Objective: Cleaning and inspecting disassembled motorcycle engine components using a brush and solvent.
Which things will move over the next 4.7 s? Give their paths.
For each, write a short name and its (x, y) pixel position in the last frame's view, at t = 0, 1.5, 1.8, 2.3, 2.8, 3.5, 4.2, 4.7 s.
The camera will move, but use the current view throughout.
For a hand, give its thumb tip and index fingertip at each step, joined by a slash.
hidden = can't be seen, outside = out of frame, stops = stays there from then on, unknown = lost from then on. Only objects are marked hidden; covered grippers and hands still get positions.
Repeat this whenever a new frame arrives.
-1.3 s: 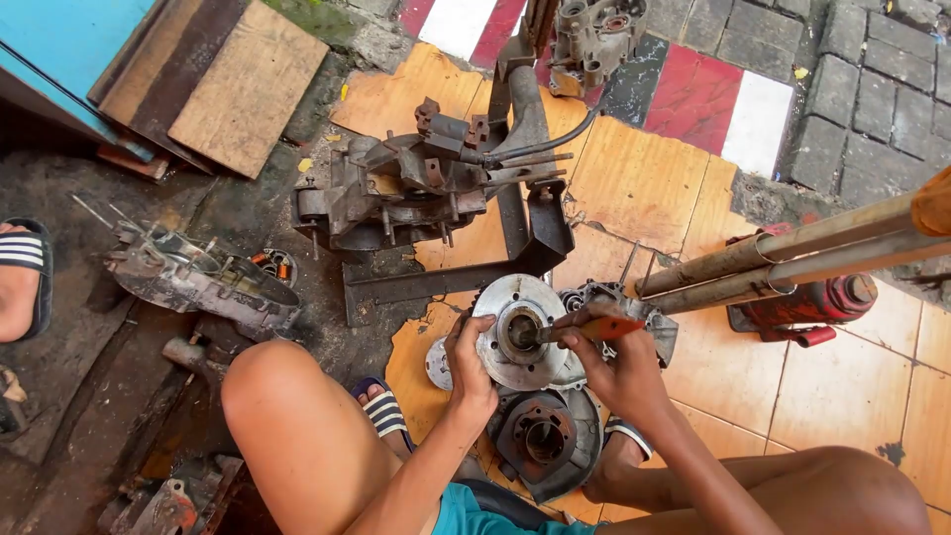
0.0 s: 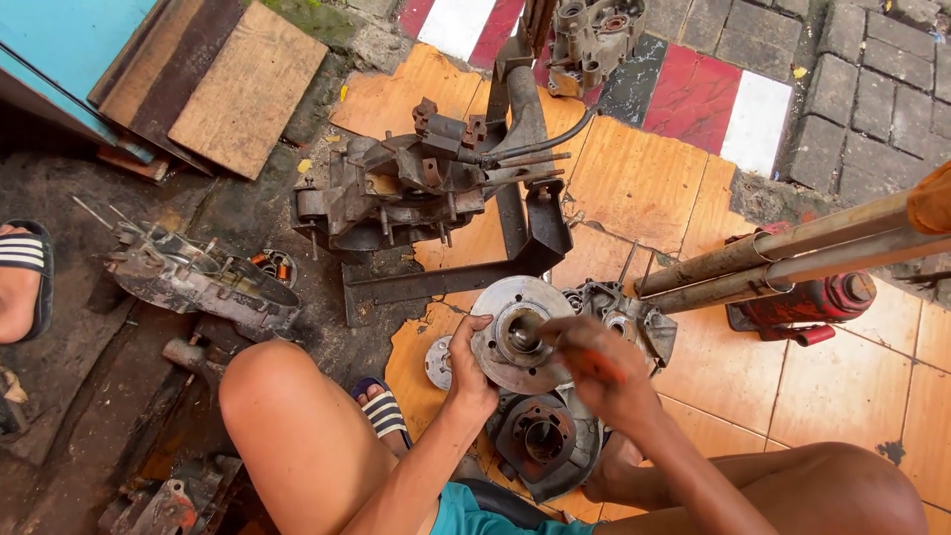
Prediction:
orange-handled paintbrush: (582, 354) (582, 356) (572, 377) (591, 354) (588, 360) (581, 347) (589, 325) (587, 331)
left hand: (491, 310)/(494, 323) (481, 320)/(477, 326) (474, 317)/(484, 320) (478, 317)/(497, 313) (474, 308)/(501, 302) (472, 302)/(498, 301) (483, 303)/(507, 302) (461, 299)/(490, 298)
right hand: (542, 350)/(553, 346) (546, 349)/(552, 352) (534, 371)/(545, 365) (560, 355)/(574, 352) (553, 359)/(565, 358) (543, 346)/(557, 344) (550, 325)/(582, 314) (561, 337)/(567, 326)

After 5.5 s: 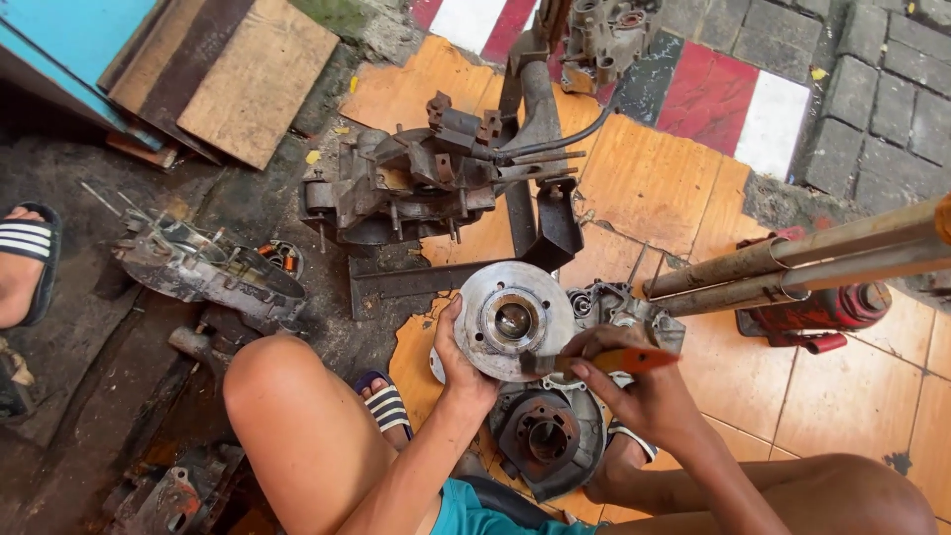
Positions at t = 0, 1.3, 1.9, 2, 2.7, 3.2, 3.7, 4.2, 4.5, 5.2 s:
orange-handled paintbrush: (599, 361) (595, 349) (582, 384) (591, 353) (598, 350) (600, 346) (596, 354) (596, 359) (589, 389) (589, 380)
left hand: (454, 304)/(483, 289) (471, 311)/(501, 300) (467, 312)/(500, 299) (467, 304)/(493, 298) (476, 314)/(492, 303) (473, 304)/(491, 297) (464, 316)/(492, 296) (467, 317)/(494, 300) (466, 317)/(492, 300) (475, 320)/(476, 314)
right hand: (578, 360)/(585, 354) (566, 351)/(586, 336) (551, 380)/(563, 363) (556, 351)/(570, 342) (569, 357)/(591, 343) (566, 346)/(585, 341) (567, 358)/(585, 342) (565, 359)/(586, 345) (557, 386)/(558, 368) (551, 367)/(566, 354)

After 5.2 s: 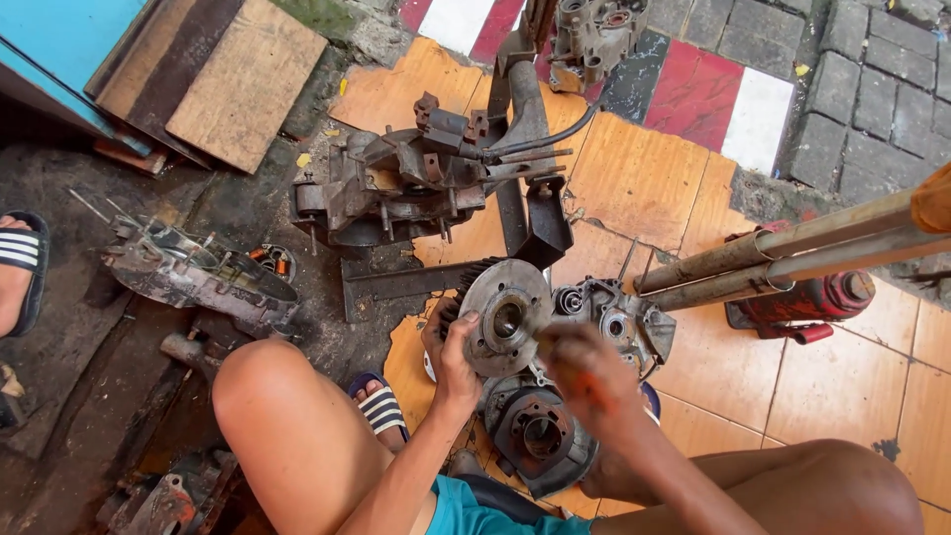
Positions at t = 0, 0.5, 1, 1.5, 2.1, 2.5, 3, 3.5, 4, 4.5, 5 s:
round finned metal cylinder head: (501, 317) (506, 320) (517, 331) (518, 332) (510, 324) (503, 320) (501, 319) (507, 320) (510, 325) (500, 317) (485, 312)
orange-handled paintbrush: (576, 374) (580, 381) (572, 381) (578, 379) (586, 373) (577, 392) (569, 378) (580, 380) (582, 370) (595, 363) (629, 329)
left hand: (465, 318)/(467, 313) (464, 323)/(470, 307) (463, 316)/(491, 300) (460, 322)/(491, 303) (456, 322)/(477, 306) (462, 326)/(455, 301) (466, 323)/(469, 311) (463, 323)/(461, 298) (454, 317)/(478, 297) (441, 314)/(461, 296) (437, 313)/(460, 290)
right hand: (540, 362)/(554, 349) (538, 371)/(543, 367) (543, 384)/(552, 372) (541, 387)/(555, 368) (546, 375)/(561, 360) (545, 377)/(555, 363) (540, 376)/(549, 362) (545, 374)/(554, 360) (548, 371)/(556, 356) (566, 363)/(583, 352) (612, 334)/(631, 321)

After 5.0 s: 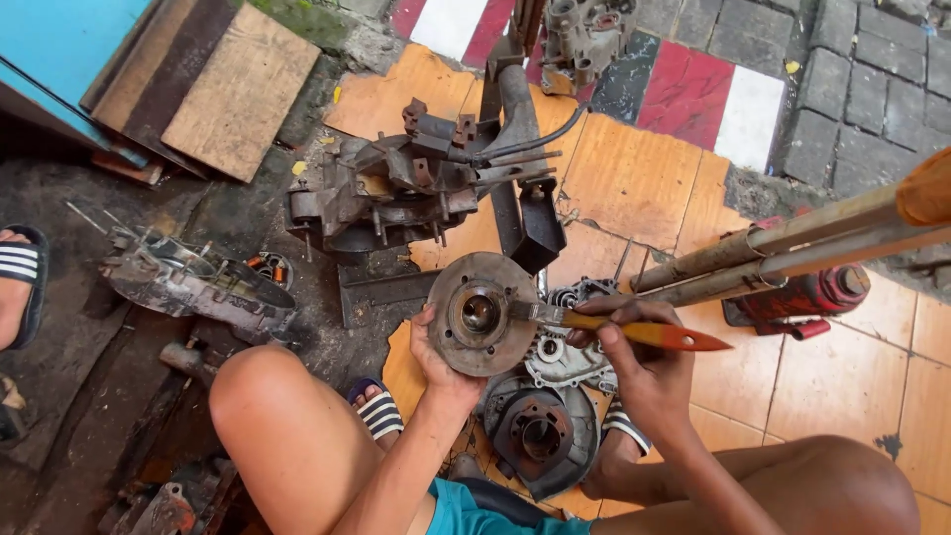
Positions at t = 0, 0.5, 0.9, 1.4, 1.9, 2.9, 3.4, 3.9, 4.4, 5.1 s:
round finned metal cylinder head: (481, 314) (503, 332) (529, 351) (534, 356) (544, 354) (508, 327) (454, 299) (442, 294) (446, 304) (468, 313)
orange-handled paintbrush: (621, 328) (589, 331) (605, 325) (591, 336) (600, 340) (585, 326) (508, 377) (480, 405) (466, 421) (477, 418)
left hand: (434, 315)/(456, 292) (475, 347)/(471, 317) (550, 398)/(532, 373) (553, 396)/(544, 367) (560, 392)/(532, 352) (465, 320)/(488, 312) (408, 315)/(422, 288) (390, 315)/(408, 286) (401, 322)/(422, 297) (423, 335)/(443, 307)
right hand: (604, 334)/(623, 321) (576, 312)/(560, 290) (582, 302)/(565, 332) (531, 340)/(541, 323) (554, 346)/(554, 315) (577, 323)/(546, 282) (488, 385)/(488, 381) (468, 404)/(471, 404) (461, 430)/(461, 424) (467, 439)/(452, 418)

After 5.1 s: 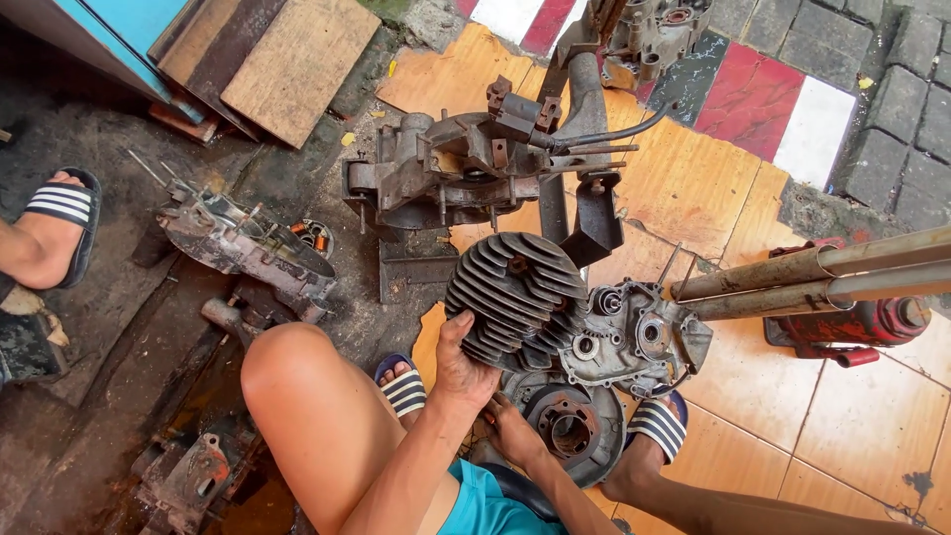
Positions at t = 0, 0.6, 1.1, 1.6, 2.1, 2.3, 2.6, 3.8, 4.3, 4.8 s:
round finned metal cylinder head: (514, 299) (514, 300) (507, 298) (509, 289) (539, 289) (544, 296) (537, 304) (539, 325) stops
orange-handled paintbrush: (503, 406) (513, 405) (529, 396) (642, 307) (669, 266) (669, 285) (663, 294) (627, 337) (622, 321) (627, 335)
left hand: (468, 318)/(488, 291) (462, 312)/(483, 288) (454, 309)/(479, 286) (460, 301)/(474, 274) (498, 298)/(511, 279) (506, 303)/(521, 292) (498, 307)/(503, 300) (504, 329)/(507, 320) (506, 316)/(509, 316) (505, 329)/(508, 318)
right hand: (490, 426)/(476, 403) (506, 408)/(505, 401) (517, 400)/(516, 395) (648, 307)/(655, 307) (654, 269)/(679, 263) (632, 288)/(656, 278) (616, 290)/(646, 288) (585, 329)/(602, 329) (583, 319)/(602, 319) (592, 331)/(602, 328)

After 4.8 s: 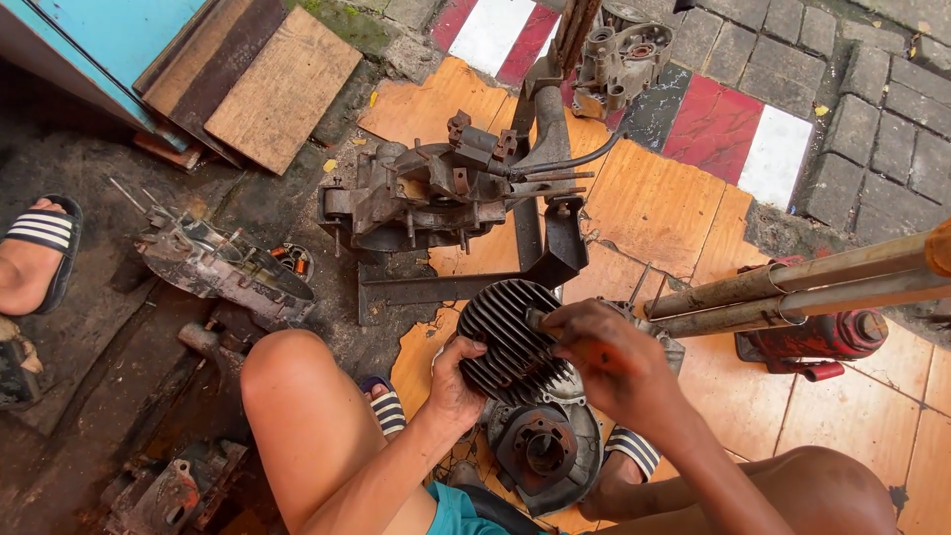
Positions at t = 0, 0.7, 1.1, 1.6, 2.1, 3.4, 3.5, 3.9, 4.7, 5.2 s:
round finned metal cylinder head: (514, 340) (528, 346) (530, 350) (531, 350) (531, 348) (522, 343) (522, 344) (520, 344) (527, 355) (529, 357)
orange-handled paintbrush: (585, 345) (557, 383) (546, 377) (543, 382) (544, 378) (590, 390) (588, 390) (586, 381) (590, 374) (565, 368)
left hand: (481, 343)/(485, 333) (476, 319)/(509, 316) (467, 320)/(511, 327) (490, 329)/(513, 327) (489, 328)/(511, 328) (491, 328)/(503, 327) (489, 327)/(505, 327) (488, 326)/(503, 324) (494, 331)/(510, 333) (490, 329)/(514, 331)
right hand: (554, 342)/(562, 338) (541, 389)/(534, 372) (519, 388)/(524, 366) (516, 387)/(530, 366) (518, 383)/(529, 363) (575, 405)/(563, 389) (577, 404)/(559, 389) (572, 398)/(565, 388) (573, 389)/(572, 381) (565, 385)/(545, 371)

